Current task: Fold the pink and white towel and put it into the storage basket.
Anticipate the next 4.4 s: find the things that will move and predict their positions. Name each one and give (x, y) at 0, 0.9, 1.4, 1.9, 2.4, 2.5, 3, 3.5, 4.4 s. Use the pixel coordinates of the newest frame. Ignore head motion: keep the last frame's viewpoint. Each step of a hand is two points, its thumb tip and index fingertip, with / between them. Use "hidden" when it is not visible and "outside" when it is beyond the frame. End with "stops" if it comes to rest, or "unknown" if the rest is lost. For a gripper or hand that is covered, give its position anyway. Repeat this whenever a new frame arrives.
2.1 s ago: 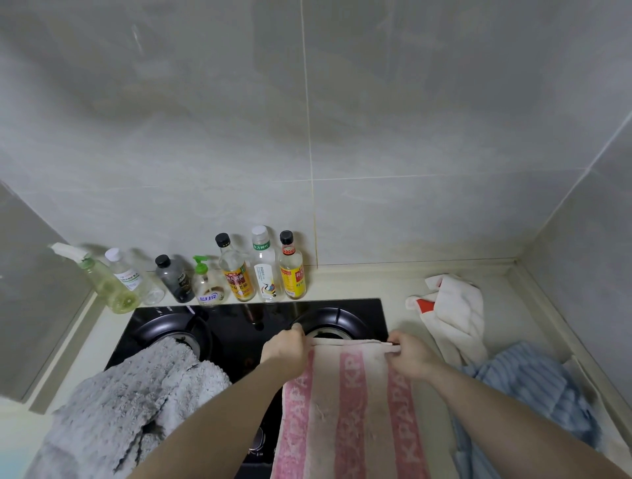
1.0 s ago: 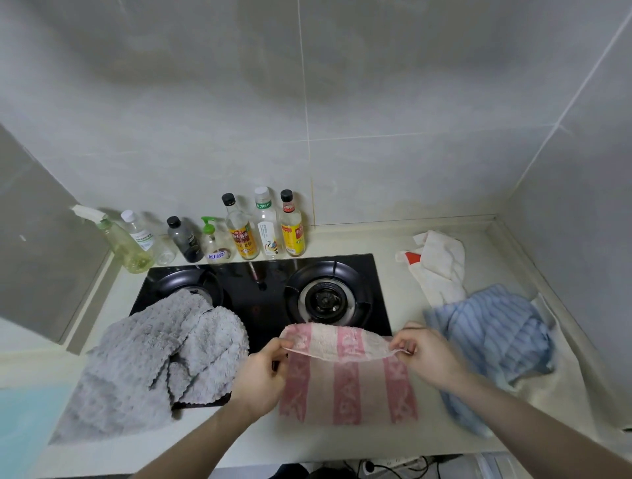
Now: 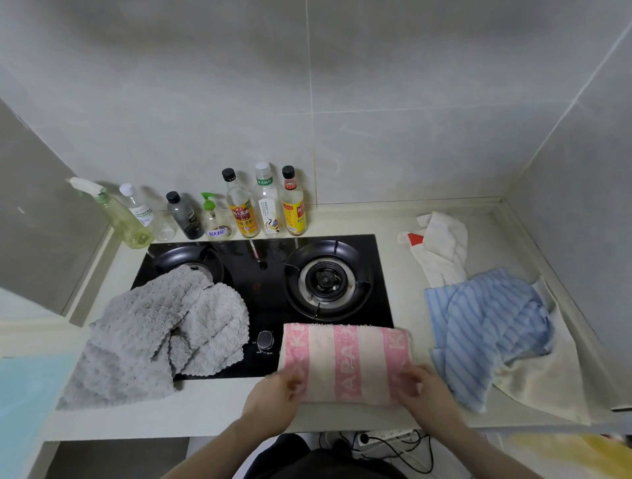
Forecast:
pink and white towel: (346, 364) (347, 365) (348, 365) (350, 366) (350, 368) (350, 368) (351, 369) (376, 363) (339, 368)
left hand: (292, 389)/(303, 381) (322, 395)/(334, 360) (319, 396)/(331, 358) (319, 398)/(332, 361) (318, 398)/(333, 359) (317, 402)/(332, 361) (318, 403)/(334, 366) (341, 398)/(353, 369) (311, 379)/(318, 368)
right hand: (394, 392)/(396, 381) (392, 367)/(407, 361) (395, 369)/(396, 370) (399, 357)/(408, 354) (393, 358)/(398, 359) (397, 359)/(399, 360) (394, 359)/(398, 356) (418, 334)/(415, 337) (351, 363)/(342, 358)

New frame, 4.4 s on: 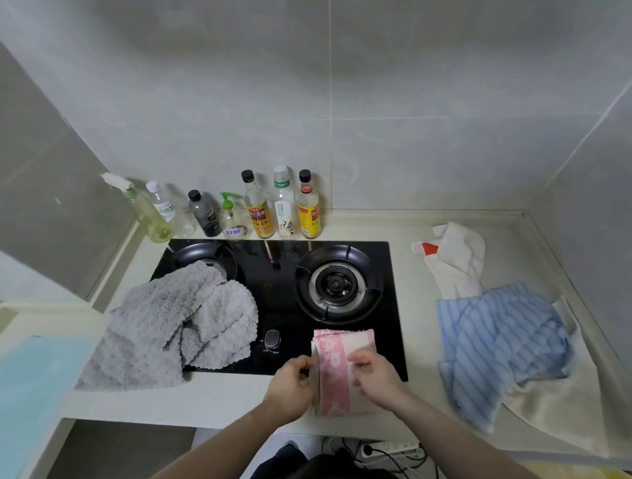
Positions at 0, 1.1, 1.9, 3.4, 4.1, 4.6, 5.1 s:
pink and white towel: (343, 372) (344, 371) (344, 395) (354, 383) (356, 385) (357, 371) (359, 373)
left hand: (315, 381)/(322, 370) (319, 399)/(331, 373) (328, 364)/(321, 357) (327, 387)/(339, 380) (334, 377)/(322, 373) (338, 386)/(340, 373) (346, 394)/(346, 374)
right hand: (355, 368)/(347, 363) (360, 398)/(347, 386) (363, 368)/(359, 366) (382, 406)/(374, 394) (381, 400)/(391, 392) (381, 386)/(388, 389) (386, 392)/(390, 377)

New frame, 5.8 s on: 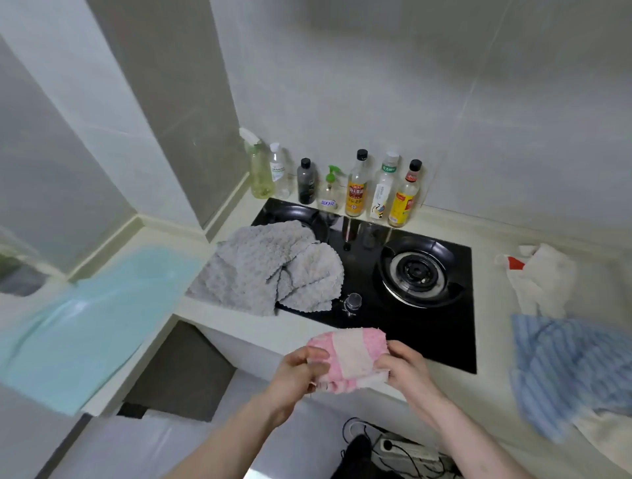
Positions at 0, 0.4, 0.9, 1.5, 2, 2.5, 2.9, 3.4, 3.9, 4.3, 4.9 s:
pink and white towel: (349, 359) (189, 408) outside outside hidden hidden hidden hidden hidden hidden hidden
left hand: (329, 371)/(329, 363) (139, 435)/(141, 434) outside outside unknown
right hand: (376, 368)/(372, 361) (225, 410)/(219, 397) outside outside outside unknown

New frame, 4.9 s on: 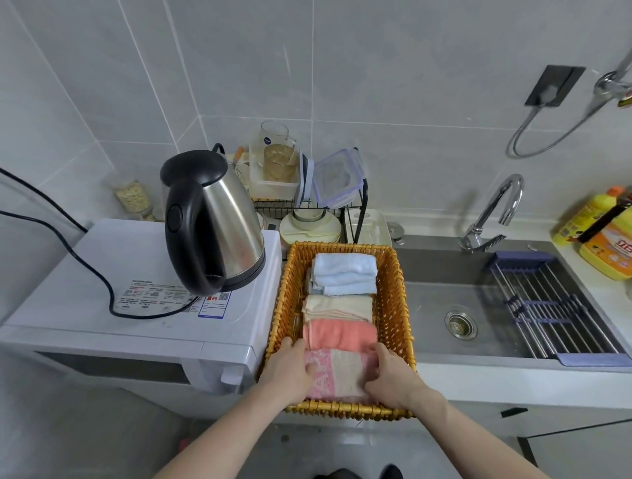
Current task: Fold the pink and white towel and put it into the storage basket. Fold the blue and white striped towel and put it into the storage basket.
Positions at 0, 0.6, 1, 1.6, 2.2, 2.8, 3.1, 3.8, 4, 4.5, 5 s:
left hand: (316, 356)/(311, 343) (325, 383)/(329, 367) (339, 376)/(347, 360) outside outside unknown
right hand: (371, 386)/(368, 346) (372, 394)/(354, 381) (397, 401)/(384, 385) outside unknown

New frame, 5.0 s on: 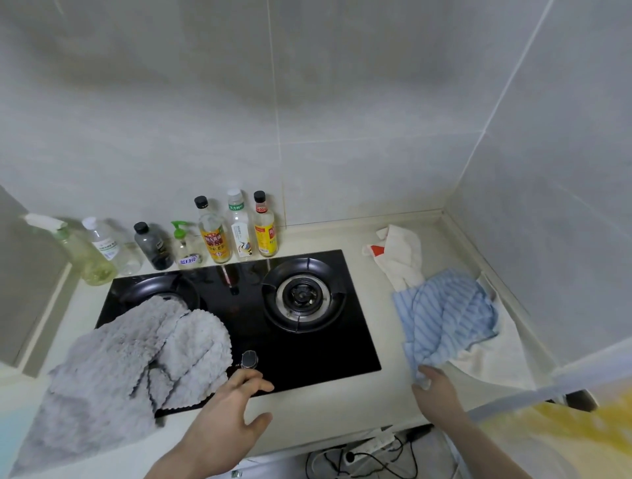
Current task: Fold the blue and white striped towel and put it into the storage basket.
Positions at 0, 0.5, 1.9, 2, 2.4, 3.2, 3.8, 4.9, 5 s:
blue and white striped towel: (442, 318) (448, 308) (318, 310) (324, 312) (340, 294) (358, 230) (379, 149) (331, 369) (333, 362)
left hand: (272, 412)/(277, 386) (306, 390)/(310, 365) (342, 190)/(357, 188) (357, 191)/(373, 193) (303, 216)/(297, 212) (281, 81)/(284, 92) outside (280, 452)/(276, 455) (283, 425)/(279, 427)
right hand: (419, 395)/(423, 384) (426, 340)/(421, 327) (351, 311)/(349, 267) (340, 300)/(344, 284) (393, 255)/(401, 262) (451, 113)/(445, 122) outside (386, 411)/(421, 405) (383, 393)/(418, 388)

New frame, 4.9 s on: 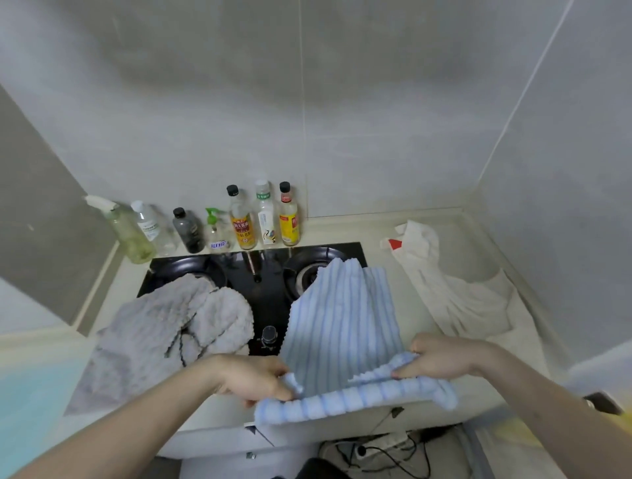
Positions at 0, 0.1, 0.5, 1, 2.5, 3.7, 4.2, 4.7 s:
blue and white striped towel: (344, 341) (345, 334) (353, 325) (344, 360) (361, 352) (353, 339) stops
left hand: (294, 397)/(290, 400) (298, 376)/(294, 377) (310, 314)/(310, 319) (301, 407)/(304, 412) (309, 310)/(299, 317) (305, 288)/(299, 285) (314, 291)/(308, 275) (311, 297)/(314, 283)
right hand: (392, 373)/(425, 368) (390, 358)/(424, 354) (400, 309)/(405, 329) (405, 402)/(418, 420) (420, 323)/(419, 323) (400, 295)/(399, 298) (389, 307)/(398, 288) (397, 303)/(400, 303)

